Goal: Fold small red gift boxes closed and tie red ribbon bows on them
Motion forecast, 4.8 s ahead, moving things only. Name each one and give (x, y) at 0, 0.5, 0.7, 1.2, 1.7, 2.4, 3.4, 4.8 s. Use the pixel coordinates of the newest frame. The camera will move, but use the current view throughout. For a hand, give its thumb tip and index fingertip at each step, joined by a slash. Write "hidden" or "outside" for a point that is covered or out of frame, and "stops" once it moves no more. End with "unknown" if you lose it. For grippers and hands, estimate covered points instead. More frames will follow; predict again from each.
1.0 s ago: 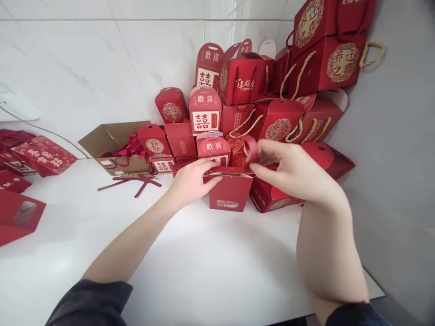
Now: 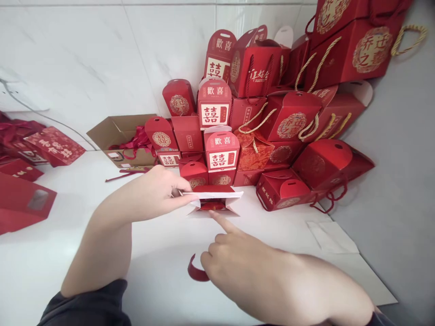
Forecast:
red gift box with window: (215, 201) (207, 207) (208, 205) (211, 201) (211, 204) (211, 207) (212, 204) (212, 217)
short dark red handle strap: (196, 271) (201, 285) (202, 284) (196, 261) (215, 175) (216, 178) (213, 175) (209, 195)
left hand: (196, 197)/(180, 206) (195, 185)/(194, 195) (195, 191)/(219, 167) (211, 192)/(203, 193) (210, 187)/(210, 193) (213, 191)/(208, 198) (219, 192)/(207, 191) (212, 207)/(213, 199)
right hand: (231, 272)/(217, 285) (231, 272)/(237, 290) (232, 270)/(236, 287) (228, 255)/(223, 271) (221, 188)/(219, 190) (225, 190)/(225, 190) (222, 185)/(227, 193) (223, 196)/(216, 201)

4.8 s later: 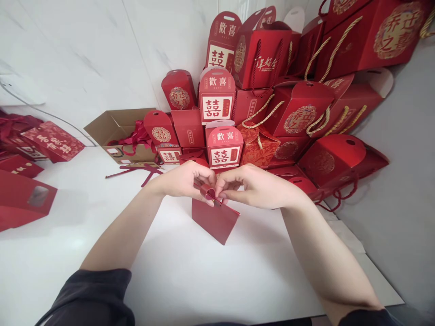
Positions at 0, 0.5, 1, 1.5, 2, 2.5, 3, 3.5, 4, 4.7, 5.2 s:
red gift box with window: (215, 217) (216, 220) (214, 200) stops
short dark red handle strap: (211, 194) (212, 192) (210, 171) stops
left hand: (214, 206)/(215, 197) (216, 204)/(210, 186) (207, 179)/(199, 186) (208, 181)/(204, 188) (214, 184)/(212, 180) (212, 182)/(212, 184) (212, 181)/(211, 184) (212, 181)/(211, 184) (210, 182)/(211, 183) (212, 181)/(212, 183) (211, 181)/(209, 184)
right hand: (226, 195)/(219, 200) (220, 199)/(219, 199) (222, 179)/(222, 183) (217, 178)/(219, 178) (216, 175)/(218, 176) (216, 181)/(220, 178) (218, 181)/(219, 177) (218, 181)/(219, 177) (215, 183)/(218, 178) (220, 179)/(218, 176) (221, 180)/(215, 176)

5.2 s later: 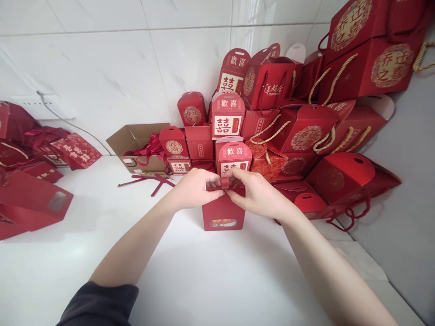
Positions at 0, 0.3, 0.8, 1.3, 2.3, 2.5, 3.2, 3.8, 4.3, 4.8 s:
red gift box with window: (224, 211) (223, 212) (223, 213) (219, 213) (218, 213) (218, 214) (220, 214) (132, 201) (67, 192) (67, 192)
left hand: (222, 193)/(220, 195) (223, 193)/(220, 196) (227, 195)/(218, 197) (214, 199)/(212, 199) (219, 198)/(215, 197) (218, 199)/(213, 198) (219, 209)/(210, 204) unknown
right hand: (233, 192)/(227, 188) (232, 190)/(226, 188) (230, 192)/(225, 189) (229, 193)/(222, 190) (232, 191)/(224, 195) (231, 192)/(225, 196) (234, 191)/(229, 195) (239, 190)/(236, 193) (244, 189)/(243, 193) (254, 183)/(252, 189)

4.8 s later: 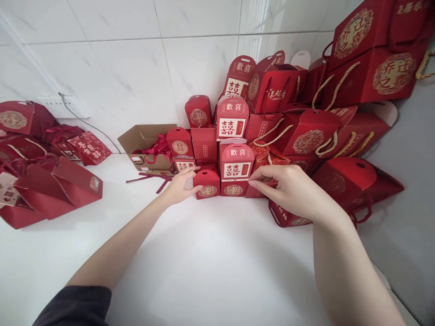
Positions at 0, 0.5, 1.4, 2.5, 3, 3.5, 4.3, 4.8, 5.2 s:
small red box with gold emblem: (207, 185) (226, 210) (223, 210) (219, 205) (219, 215) stops
red satin ribbon: hidden hidden hidden hidden hidden hidden (222, 190) (235, 190) (232, 195)
left hand: (201, 186)/(200, 180) (216, 227)/(219, 229) (216, 236)/(214, 241) (215, 231)/(218, 227) (179, 185)/(183, 172) unknown
right hand: (255, 182)/(253, 188) (238, 211)/(233, 220) (244, 216)/(242, 225) (230, 213)/(226, 213) (237, 206)/(237, 211) (251, 202)/(246, 205) (236, 169)/(215, 174) (246, 183)/(242, 178) (258, 191)/(266, 196)

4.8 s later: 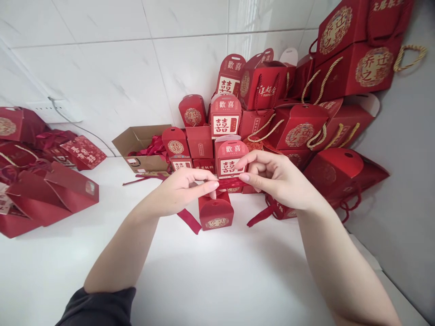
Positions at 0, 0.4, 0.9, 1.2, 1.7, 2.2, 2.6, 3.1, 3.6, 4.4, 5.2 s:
red satin ribbon: (230, 184) (227, 189) (239, 234) (232, 215) (237, 217) (242, 238) (244, 238) (242, 238) (235, 217) (242, 242) (241, 243)
left hand: (220, 185)/(220, 195) (207, 201)/(211, 209) (212, 179)/(225, 184) (211, 175)/(227, 175) (215, 193)/(212, 191) (228, 207)/(227, 204) (221, 203)/(230, 197) (230, 200)/(231, 202) (215, 175)/(215, 179) (211, 199)/(221, 196) (215, 196)/(217, 199)
right hand: (240, 176)/(237, 172) (252, 183)/(259, 188) (236, 215)/(226, 210) (222, 205)/(226, 210) (226, 179)/(222, 189) (237, 194)/(238, 197) (241, 192)/(247, 193) (238, 195)/(239, 193) (224, 189)/(221, 182) (228, 197)/(222, 197) (226, 201)/(218, 201)

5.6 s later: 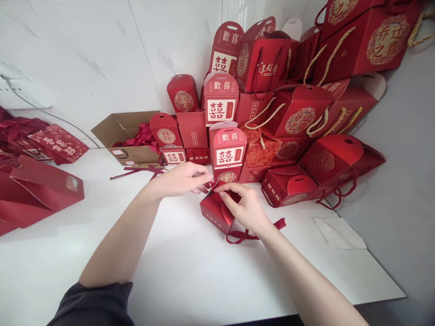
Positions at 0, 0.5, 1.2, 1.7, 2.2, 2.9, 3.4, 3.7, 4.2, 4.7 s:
red satin ribbon: (239, 235) (225, 195) (241, 209) (234, 194) (220, 189) (235, 176) (220, 169) (233, 181) stops
left hand: (216, 178)/(213, 186) (198, 166)/(192, 171) (214, 197)/(210, 193) (205, 190)/(198, 196) unknown
right hand: (223, 192)/(215, 193) (225, 190)/(221, 185) (244, 206)/(249, 218) (241, 198)/(241, 211) (254, 179)/(265, 189) (259, 128)/(258, 136) (234, 148)/(231, 154) (241, 145)/(240, 148) (278, 130)/(277, 135) (272, 133)/(274, 138)

